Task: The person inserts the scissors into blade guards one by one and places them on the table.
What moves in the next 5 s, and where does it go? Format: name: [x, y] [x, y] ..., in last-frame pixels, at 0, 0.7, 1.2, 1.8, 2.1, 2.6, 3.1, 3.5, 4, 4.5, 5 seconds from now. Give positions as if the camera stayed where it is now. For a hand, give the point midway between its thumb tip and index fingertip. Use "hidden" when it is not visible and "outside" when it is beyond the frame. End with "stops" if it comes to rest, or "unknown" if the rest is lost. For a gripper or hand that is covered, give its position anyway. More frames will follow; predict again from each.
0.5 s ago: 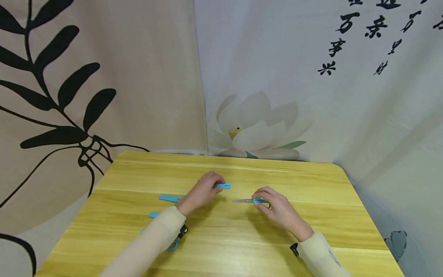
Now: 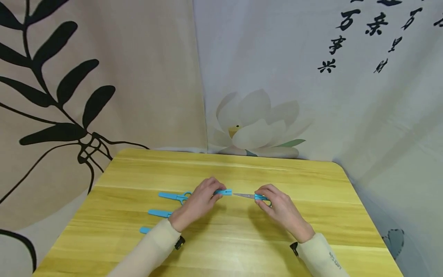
blue-handled scissors: [257, 197] [254, 199] [254, 199] [248, 201] [248, 201] [247, 200] stops
blue plastic blade guard: [221, 192] [221, 196] [223, 197] [228, 199] stops
left hand: [220, 193] [220, 197] [222, 198] [227, 200] stops
right hand: [251, 199] [249, 201] [248, 201] [243, 202] [241, 203] [240, 202] stops

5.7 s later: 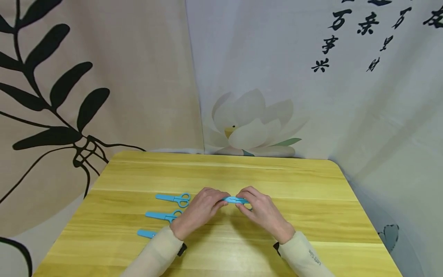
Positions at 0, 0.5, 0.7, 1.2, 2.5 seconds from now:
blue-handled scissors: [239, 201] [236, 203] [236, 203] [234, 205] [193, 190]
blue plastic blade guard: [226, 199] [223, 203] [223, 203] [222, 204] [179, 189]
left hand: [226, 201] [222, 203] [221, 205] [220, 206] [179, 188]

